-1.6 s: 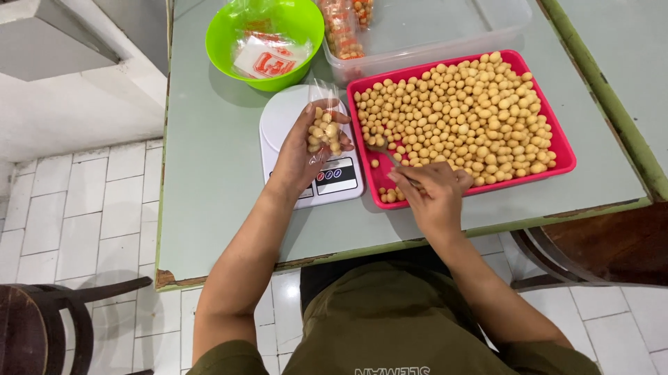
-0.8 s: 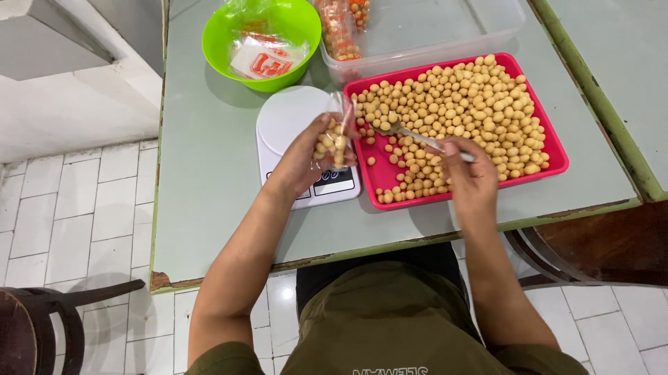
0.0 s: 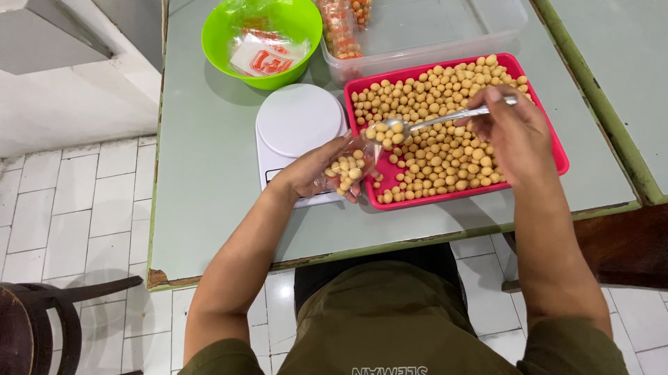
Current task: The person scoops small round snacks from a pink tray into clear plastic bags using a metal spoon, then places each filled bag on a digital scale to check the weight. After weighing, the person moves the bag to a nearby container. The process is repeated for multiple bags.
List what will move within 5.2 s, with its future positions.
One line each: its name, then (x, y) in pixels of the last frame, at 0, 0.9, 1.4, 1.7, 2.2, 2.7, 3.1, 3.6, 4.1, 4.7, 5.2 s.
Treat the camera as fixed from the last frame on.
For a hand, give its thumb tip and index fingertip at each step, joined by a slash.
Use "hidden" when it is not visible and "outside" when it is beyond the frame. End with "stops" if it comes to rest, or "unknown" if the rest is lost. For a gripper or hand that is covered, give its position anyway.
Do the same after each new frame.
clear plastic snack bag with orange print: (351, 167) (347, 162) (349, 160) (352, 161) (348, 155) (343, 141) (329, 127) (328, 112) (306, 106) (349, 101) (349, 98)
metal spoon: (444, 119) (417, 103) (442, 102) (436, 101) (384, 115) (425, 120) (413, 170) (372, 161) stops
left hand: (351, 135)/(376, 153) (343, 129)/(369, 138) (344, 129)/(370, 140) (346, 130)/(371, 146) (343, 120)/(367, 153) (338, 127)/(351, 125) (324, 121)/(337, 101) (336, 128)/(317, 92) (341, 135)/(291, 93) (359, 143)/(336, 109) (341, 142)/(333, 119)
right hand: (490, 94)/(476, 103) (461, 63)/(453, 75) (489, 67)/(482, 78) (480, 65)/(472, 77) (423, 92)/(409, 100) (484, 108)/(475, 117) (460, 174)/(455, 168) (377, 149)/(379, 132) (327, 108)/(320, 101) (369, 80)/(362, 84) (383, 76)/(377, 78)

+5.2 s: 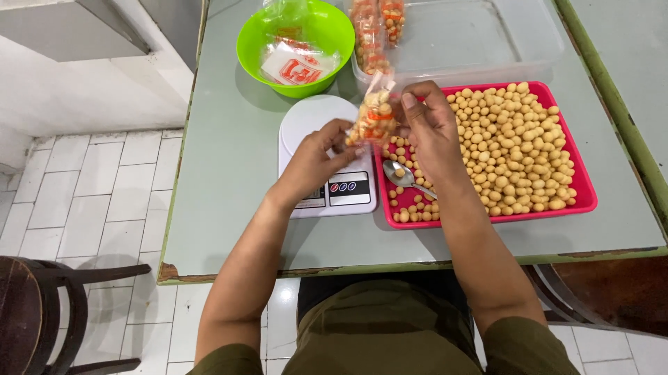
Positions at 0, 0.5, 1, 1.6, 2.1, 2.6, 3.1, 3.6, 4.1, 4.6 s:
clear plastic snack bag with orange print: (375, 115) (355, 128) (352, 126) (359, 128) (361, 134) (315, 131) (328, 134) stops
left hand: (363, 157)/(357, 133) (359, 140)/(355, 122) (356, 136)/(353, 112) (356, 137)/(353, 111) (361, 145)/(356, 116) (250, 93)/(258, 79) (262, 96)/(271, 84) (264, 100)/(276, 87) stops
right hand: (411, 97)/(405, 97) (373, 121)/(369, 105) (356, 152)/(359, 115) (364, 133)/(358, 115) (365, 123)/(367, 115) (320, 110)/(323, 107) (342, 103)/(351, 95) (342, 100)/(352, 101) stops

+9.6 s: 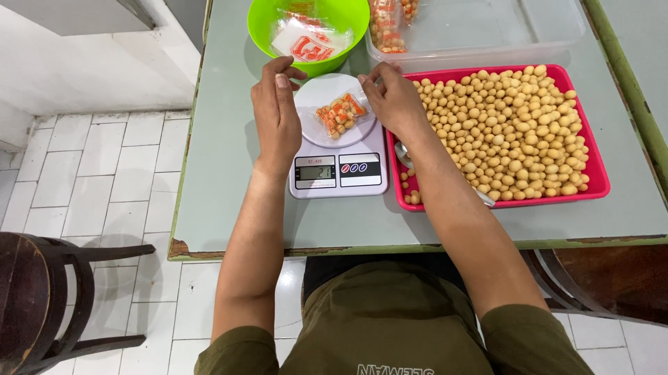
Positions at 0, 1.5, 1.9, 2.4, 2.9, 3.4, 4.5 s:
clear plastic snack bag with orange print: (341, 114) (341, 114) (341, 114) (341, 114) (343, 104) (378, 121) (396, 143)
left hand: (279, 77)/(294, 61) (282, 78)/(297, 62) (284, 78)/(298, 63) (282, 78)/(296, 62) (295, 77)/(303, 68) (384, 147)/(380, 122) (401, 167)/(395, 145)
right hand: (361, 77)/(369, 86) (372, 65)/(370, 84) (371, 64)/(371, 84) (368, 65)/(371, 86) (357, 80)/(362, 67) (381, 92)/(394, 73) (435, 120)/(411, 123)

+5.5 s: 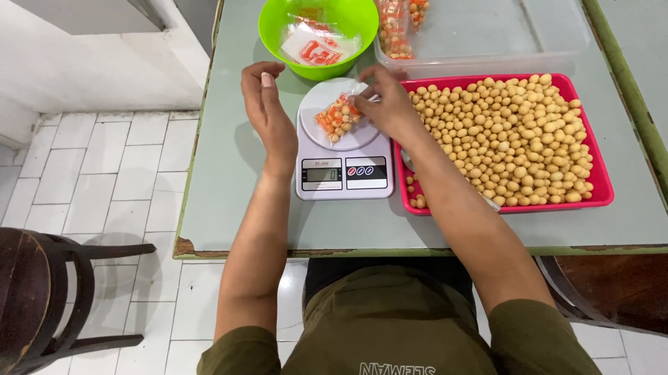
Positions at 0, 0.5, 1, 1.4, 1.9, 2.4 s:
right hand: (352, 99)/(357, 85) (374, 77)/(374, 79) (375, 76)/(376, 81) (374, 77)/(377, 83) (374, 77)/(377, 84) (365, 101)/(373, 88)

